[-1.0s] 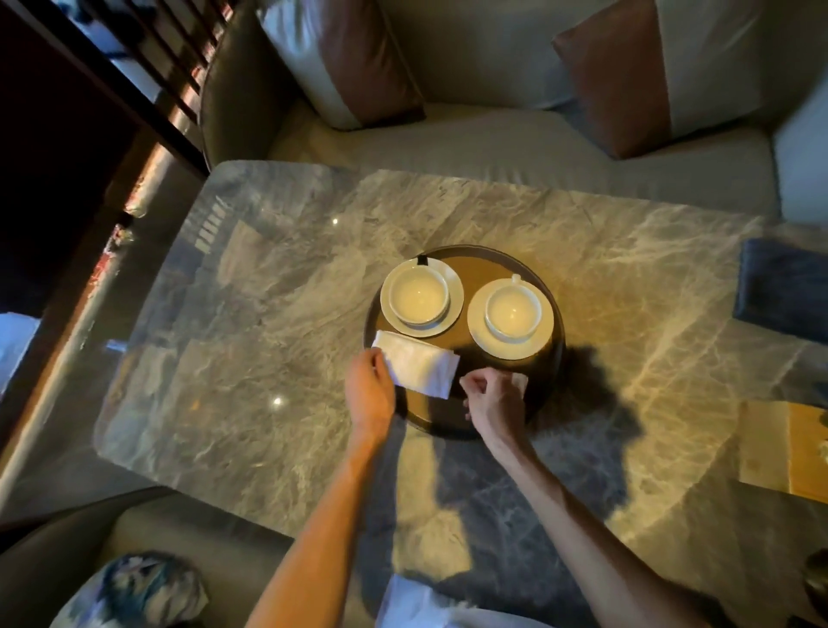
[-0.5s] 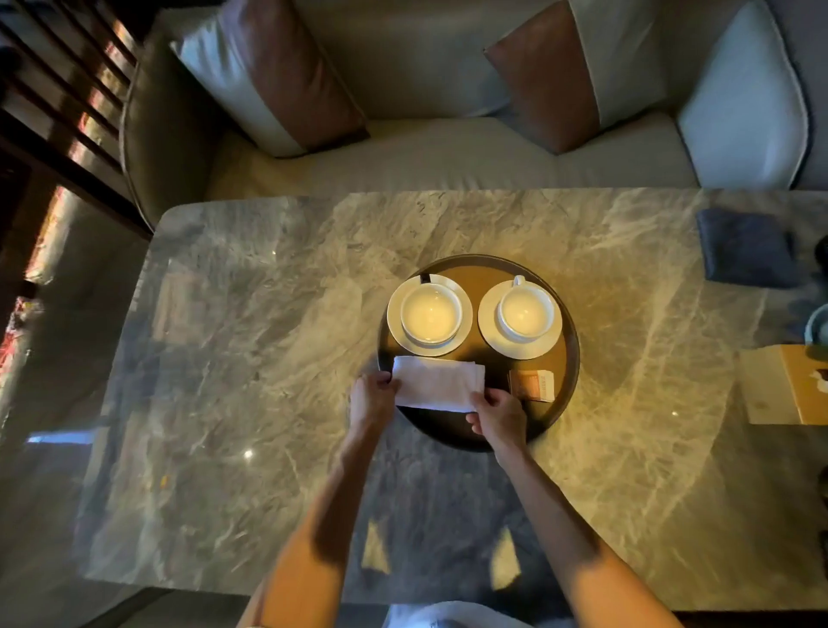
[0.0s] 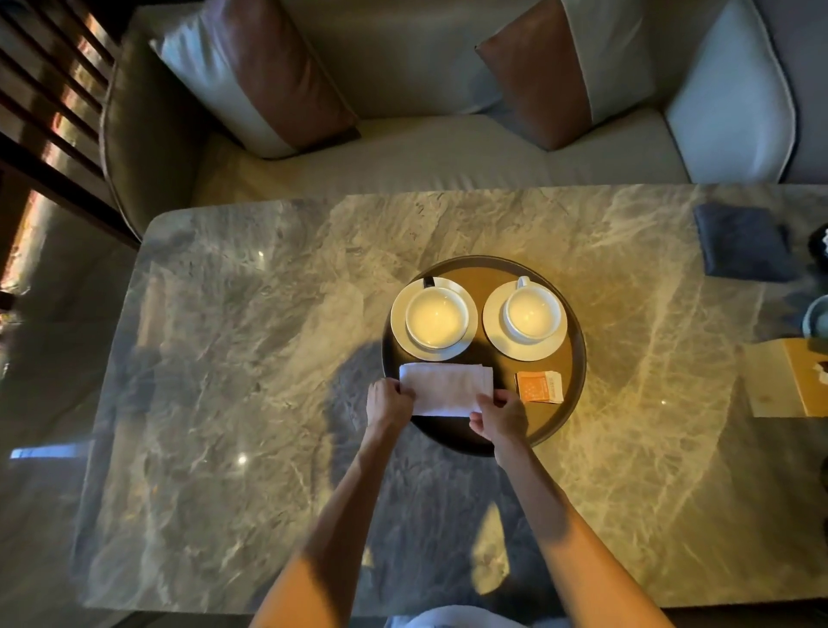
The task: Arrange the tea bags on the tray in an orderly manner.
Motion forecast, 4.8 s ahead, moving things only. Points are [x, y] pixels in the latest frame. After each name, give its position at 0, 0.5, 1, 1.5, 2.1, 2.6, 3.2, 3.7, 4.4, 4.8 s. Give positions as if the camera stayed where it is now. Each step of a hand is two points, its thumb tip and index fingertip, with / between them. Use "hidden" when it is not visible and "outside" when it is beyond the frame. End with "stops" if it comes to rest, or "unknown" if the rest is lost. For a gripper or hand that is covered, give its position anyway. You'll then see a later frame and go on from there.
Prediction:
left hand: [399, 400]/[403, 411] [401, 386]/[399, 386] [392, 334]/[393, 342] [399, 344]/[398, 341] [395, 333]/[393, 339] [530, 390]/[533, 382] [541, 407]/[548, 372] [543, 407]/[546, 379] [534, 364]/[519, 371] [506, 349]/[503, 367]
right hand: [482, 396]/[490, 394] [502, 384]/[509, 382] [481, 336]/[482, 349] [472, 341]/[468, 343] [480, 339]/[473, 346] [564, 361]/[571, 362] [557, 371]/[555, 364] [555, 384]/[554, 379] [576, 365]/[571, 365] [563, 347]/[561, 348]

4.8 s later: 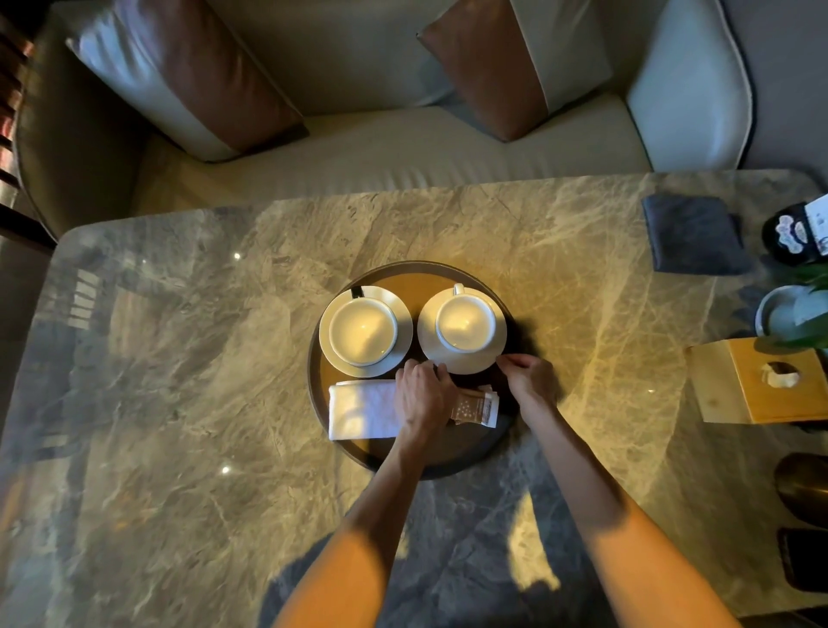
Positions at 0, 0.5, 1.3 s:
left hand: [436, 363]/[436, 381] [412, 366]/[417, 373] [317, 432]/[329, 418]
right hand: [501, 356]/[501, 356] [520, 365]/[519, 364] [509, 411]/[520, 400]

